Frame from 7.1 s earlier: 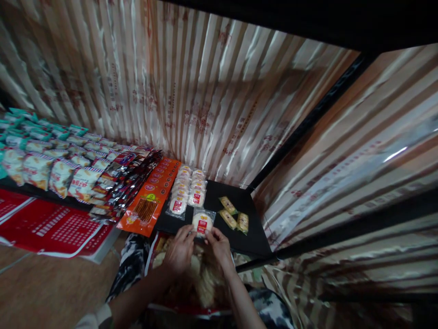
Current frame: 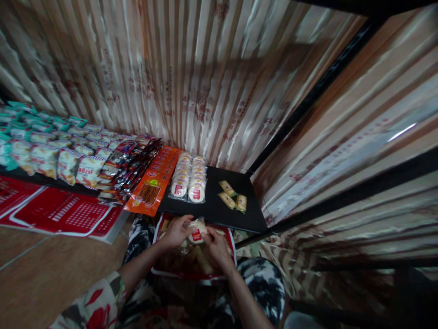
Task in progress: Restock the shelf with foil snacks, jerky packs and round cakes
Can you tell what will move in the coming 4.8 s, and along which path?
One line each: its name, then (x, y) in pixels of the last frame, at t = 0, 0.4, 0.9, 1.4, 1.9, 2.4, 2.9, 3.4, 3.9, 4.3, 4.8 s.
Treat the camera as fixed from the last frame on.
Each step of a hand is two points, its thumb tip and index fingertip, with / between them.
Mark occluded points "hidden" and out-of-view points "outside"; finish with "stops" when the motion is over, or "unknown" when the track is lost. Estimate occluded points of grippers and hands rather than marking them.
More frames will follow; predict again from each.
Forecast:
wrapped round white cake with red label: (197, 232) (193, 229) (185, 203) (178, 195) (179, 193) stops
wrapped round white cake with red label: hidden hidden hidden hidden hidden hidden hidden hidden (188, 236) (193, 237) (197, 218)
left hand: (193, 228)/(194, 220) (190, 221)/(191, 220) (180, 208)/(179, 195) (175, 211)/(181, 199) (175, 208)/(182, 198) (177, 220)/(184, 216) (178, 241)/(181, 231) (176, 236)/(182, 225) (182, 229)/(185, 230) (188, 226)/(191, 223) (190, 217)/(192, 213)
right hand: (202, 232)/(199, 231) (198, 229)/(194, 231) (189, 205)/(188, 205) (186, 198)/(187, 195) (197, 202)/(196, 193) (195, 227)/(189, 222) (192, 238)/(185, 236) (195, 238)/(188, 233) (200, 239)/(197, 238) (198, 237)/(197, 235) (203, 219)/(202, 214)

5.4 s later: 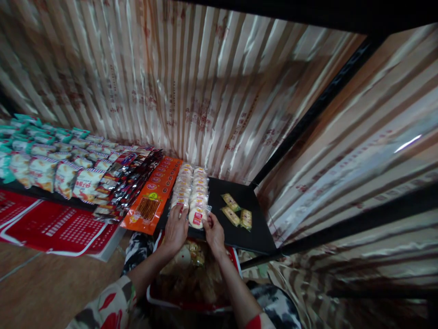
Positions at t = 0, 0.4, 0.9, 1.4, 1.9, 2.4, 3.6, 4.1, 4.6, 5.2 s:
left hand: (185, 221)/(188, 210) (182, 222)/(185, 210) (181, 221)/(186, 210) (180, 222)/(186, 210) (179, 212)/(183, 206) (178, 215)/(183, 208) (201, 266)/(205, 257) (208, 257)/(214, 252) (206, 259)/(212, 259) (191, 241)/(197, 240)
right hand: (205, 220)/(206, 213) (206, 217)/(210, 210) (198, 219)/(202, 207) (198, 217)/(203, 205) (198, 217)/(202, 204) (200, 220)/(202, 208) (212, 255)/(210, 249) (219, 257)/(214, 251) unknown

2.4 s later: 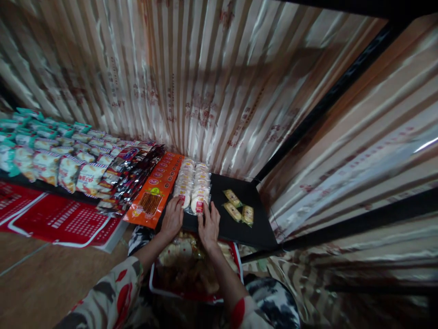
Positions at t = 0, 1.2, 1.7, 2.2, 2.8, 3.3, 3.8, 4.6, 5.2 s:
wrapped round white cake with red label: hidden hidden hidden hidden (201, 250) (188, 236) (180, 211) stops
left hand: (180, 210)/(185, 203) (202, 260)/(206, 251) (209, 252)/(215, 247) (207, 253)/(213, 253) (193, 236)/(198, 235) (180, 231)/(179, 221) (174, 208)/(173, 194) (176, 212)/(178, 199) (192, 244)/(200, 241)
right hand: (202, 215)/(204, 204) (213, 249)/(211, 244) (220, 251)/(215, 246) unknown

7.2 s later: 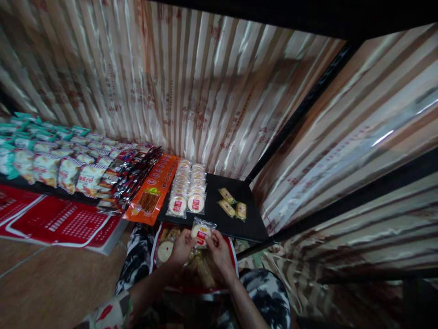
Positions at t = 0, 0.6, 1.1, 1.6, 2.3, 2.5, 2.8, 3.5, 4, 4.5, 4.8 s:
wrapped round white cake with red label: (202, 235) (196, 213) (196, 212) (195, 209) (196, 204) stops
left hand: (196, 238)/(194, 239) (179, 215)/(177, 203) (177, 214)/(177, 202) (177, 214)/(176, 202) (182, 207)/(183, 194) (182, 205)/(185, 195) (184, 203)/(185, 195) (179, 199)/(183, 189) (185, 200)/(186, 190) (194, 211)/(194, 199) (202, 217)/(203, 205)
right hand: (207, 234)/(206, 233) (201, 212)/(200, 211) (203, 210)/(203, 211) (193, 215)/(195, 203) (194, 187)/(193, 178) (185, 173)/(185, 166) (179, 165)/(181, 162) (179, 164)/(181, 162) (184, 162)/(184, 160) (217, 183)/(216, 182) (214, 185)/(213, 183)

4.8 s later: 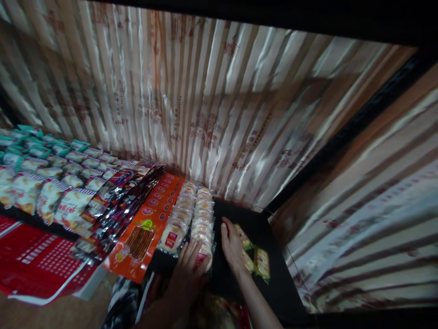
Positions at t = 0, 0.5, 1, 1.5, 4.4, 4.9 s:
wrapped round white cake with red label: hidden hidden hidden hidden outside (200, 319)
left hand: (207, 274)/(209, 256) (206, 259)/(207, 247) (204, 251)/(205, 240) (203, 252)/(205, 239) unknown
right hand: (224, 224)/(222, 219) (212, 201)/(212, 197) (205, 190)/(204, 188) (209, 190)/(207, 187) outside/(219, 305) (214, 315)/(214, 287)

